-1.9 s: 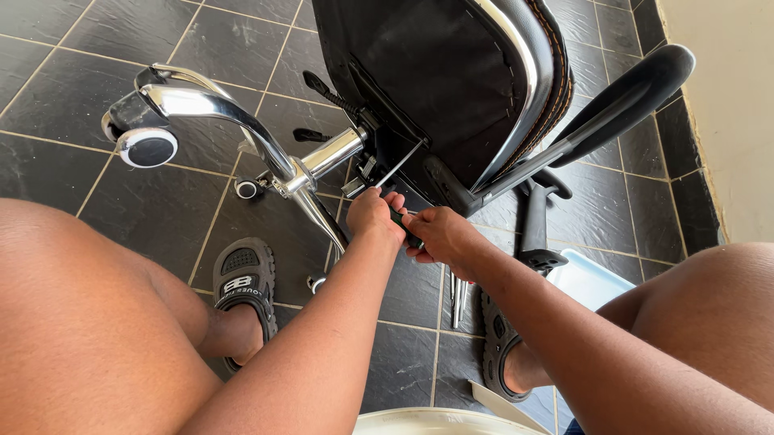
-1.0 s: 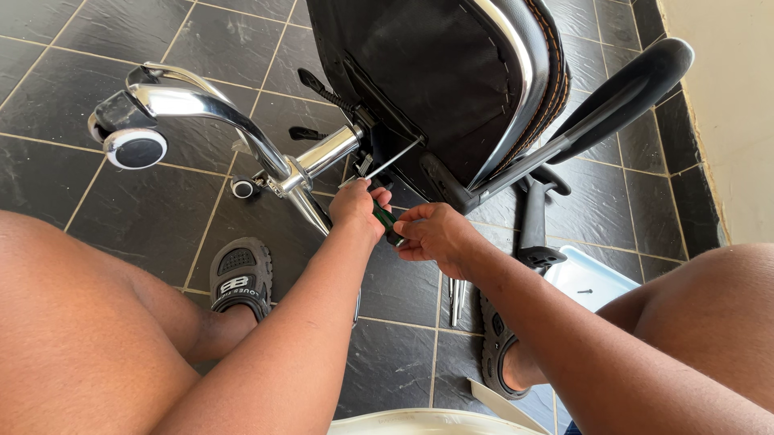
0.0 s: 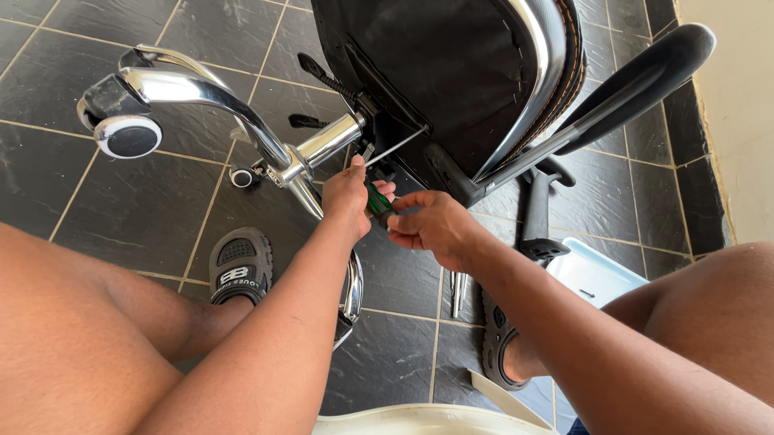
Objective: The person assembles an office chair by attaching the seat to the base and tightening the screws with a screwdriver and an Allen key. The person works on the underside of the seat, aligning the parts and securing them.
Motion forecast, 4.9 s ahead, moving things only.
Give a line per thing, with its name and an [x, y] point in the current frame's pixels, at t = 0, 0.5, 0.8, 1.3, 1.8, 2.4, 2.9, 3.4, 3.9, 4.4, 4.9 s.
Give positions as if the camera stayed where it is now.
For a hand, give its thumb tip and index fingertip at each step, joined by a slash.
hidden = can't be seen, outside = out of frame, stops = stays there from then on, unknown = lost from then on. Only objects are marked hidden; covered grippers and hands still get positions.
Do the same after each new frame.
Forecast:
green and black screwdriver handle: [379, 202] [373, 173] [322, 144] [330, 152] [343, 146] [326, 151] [340, 180] [345, 189] [345, 161] [342, 167] [342, 168]
silver L-shaped Allen key: [393, 147] [402, 150] [386, 161] [399, 158] [403, 149] [393, 157] [412, 156] [417, 163] [406, 160] [408, 157] [413, 157]
left hand: [357, 159]/[371, 169] [375, 185]/[365, 165] [341, 145]/[348, 168] [352, 147]/[355, 158] [372, 167]/[364, 162] [352, 167]/[356, 165] [325, 118]/[348, 176] [345, 159]/[370, 176] [374, 183]/[368, 173] [374, 182]/[367, 185] [376, 177]/[369, 180]
right hand: [392, 218]/[393, 212] [394, 170]/[389, 174] [400, 173]/[393, 175] [389, 177]/[387, 173] [399, 152]/[393, 152] [388, 158]/[388, 165] [404, 167]/[412, 169] [402, 168]/[410, 171] [392, 166]/[398, 169] stops

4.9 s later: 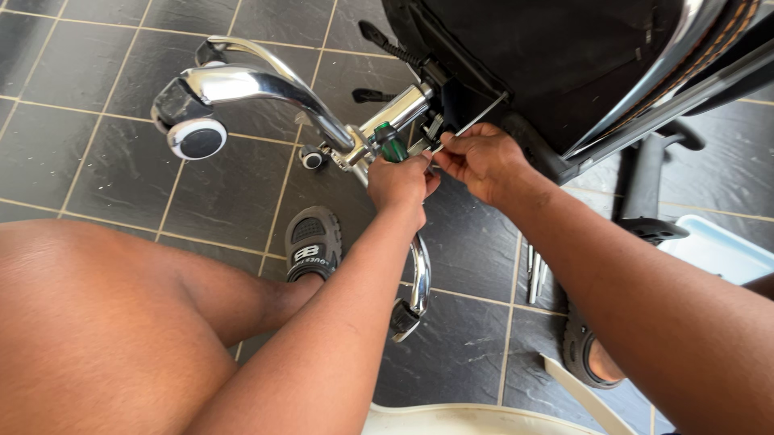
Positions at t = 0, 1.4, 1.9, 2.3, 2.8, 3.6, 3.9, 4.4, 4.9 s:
green and black screwdriver handle: [392, 145] [377, 146] [367, 155] [372, 145] [380, 139] [364, 149] [370, 149] [378, 146] [356, 150]
silver L-shaped Allen key: [469, 126] [462, 127] [441, 124] [434, 130] [446, 127] [432, 126] [438, 125] [437, 128] [425, 130]
left hand: [429, 152]/[421, 156] [413, 143]/[401, 153] [403, 147]/[387, 148] [404, 151]/[392, 150] [414, 143]/[407, 153] [399, 142]/[396, 148] [405, 143]/[402, 146] [405, 153]/[394, 158] [387, 137]/[388, 140]
right hand: [448, 133]/[456, 138] [448, 130]/[448, 139] [459, 159]/[460, 163] [457, 163]/[457, 168] [456, 158]/[457, 162] [467, 150]/[471, 155] [488, 159]/[490, 166] [482, 189]/[491, 163] [490, 157]/[505, 106]

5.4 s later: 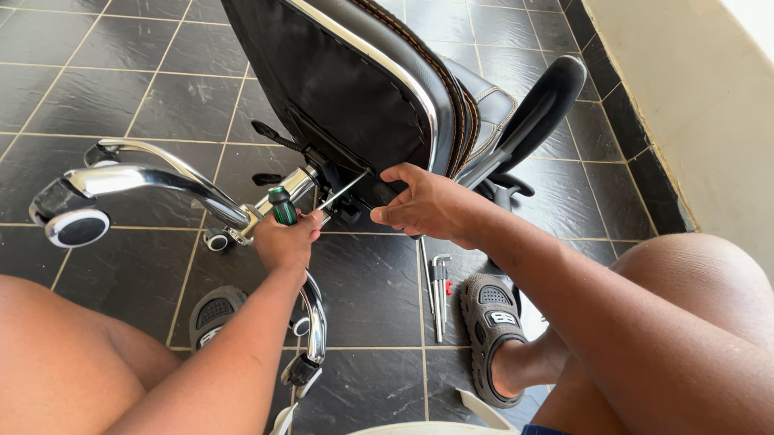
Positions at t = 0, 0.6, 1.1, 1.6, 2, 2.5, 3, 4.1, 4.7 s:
green and black screwdriver handle: [283, 209] [279, 208] [281, 210] [275, 203] [256, 203] [278, 200] [280, 191] [281, 200] [304, 215]
silver L-shaped Allen key: [341, 191] [334, 189] [332, 191] [326, 186] [325, 194] [332, 190] [341, 183] [355, 190] [369, 215]
left hand: [317, 214]/[304, 217] [305, 200]/[305, 212] [316, 212]/[306, 209] [290, 183]/[298, 206] [287, 192]/[281, 201] [315, 208]/[304, 211] [313, 199]/[309, 204] [309, 200]/[311, 199] [314, 184]/[328, 202]
right hand: [371, 216]/[389, 176] [375, 230]/[388, 196] [376, 227]/[387, 194] [386, 226]/[397, 205] [383, 213]/[389, 200] [380, 213]/[385, 202] [378, 212]/[385, 200] [379, 193]/[383, 197] [380, 179]/[373, 184]

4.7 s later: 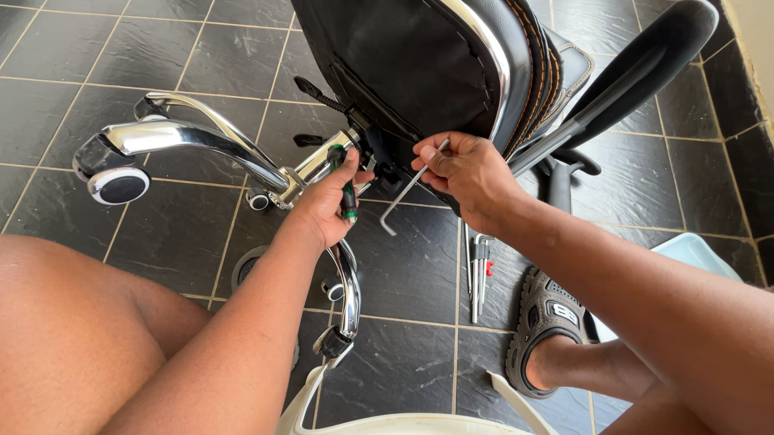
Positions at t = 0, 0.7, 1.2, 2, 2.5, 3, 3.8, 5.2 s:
green and black screwdriver handle: [343, 181] [420, 151] [433, 155] [432, 163] [436, 161] [439, 153] [443, 153] [446, 156]
silver L-shaped Allen key: [411, 185] [464, 226] [466, 229] [465, 236] [467, 230] stops
left hand: [356, 149]/[368, 170] [389, 132]/[399, 140] [400, 132]/[401, 132] [400, 124]/[408, 127] [397, 131]/[410, 128] [401, 130]/[403, 131] [400, 120]/[401, 130] [382, 128]/[402, 127]
right hand: [427, 147]/[418, 152] [423, 163]/[433, 189] [437, 162]/[444, 187] [439, 170]/[445, 197] [444, 163]/[448, 190] [453, 155]/[452, 184] [456, 154]/[457, 180] [457, 151]/[458, 173]

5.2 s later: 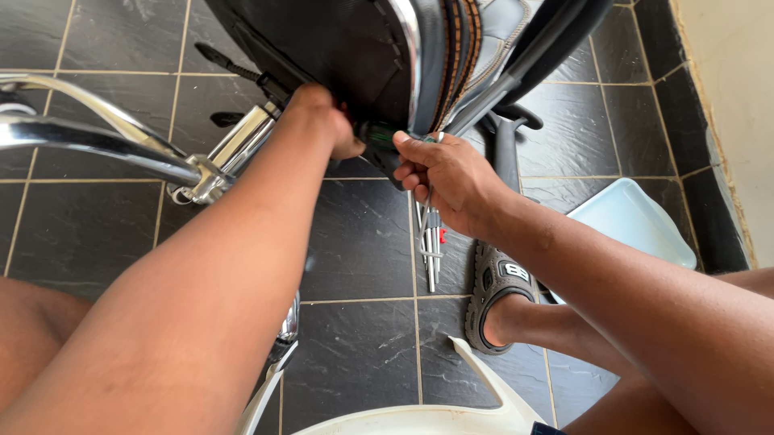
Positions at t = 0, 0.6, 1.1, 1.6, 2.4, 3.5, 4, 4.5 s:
green and black screwdriver handle: [389, 138] [394, 143] [398, 141] [398, 142] [397, 144] [398, 142] [408, 144] [407, 142]
left hand: [319, 104]/[342, 101] [332, 102]/[341, 108] [331, 102]/[345, 110] [328, 97]/[339, 105] [331, 97]/[333, 105] [346, 109]/[333, 108] [351, 114]/[337, 109] [336, 100]/[344, 114]
right hand: [401, 132]/[405, 157] [406, 130]/[412, 154] [413, 128]/[414, 154] [413, 128]/[414, 154] [412, 127]/[415, 154] [413, 128]/[415, 152] [422, 128]/[422, 154] [422, 128]/[419, 155]

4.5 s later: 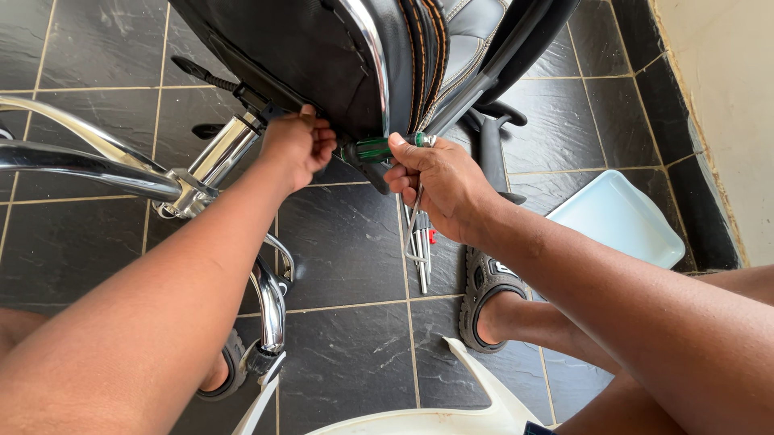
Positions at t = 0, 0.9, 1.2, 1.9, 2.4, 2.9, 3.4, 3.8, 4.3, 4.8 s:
left hand: [315, 109]/[324, 122] [307, 113]/[308, 110] [314, 116]/[325, 118] [323, 122]/[314, 114] [328, 120]/[316, 120] [313, 113]/[317, 121] [314, 115]/[309, 121] [308, 106]/[305, 111] [311, 108]/[312, 111] [309, 118]/[308, 117]

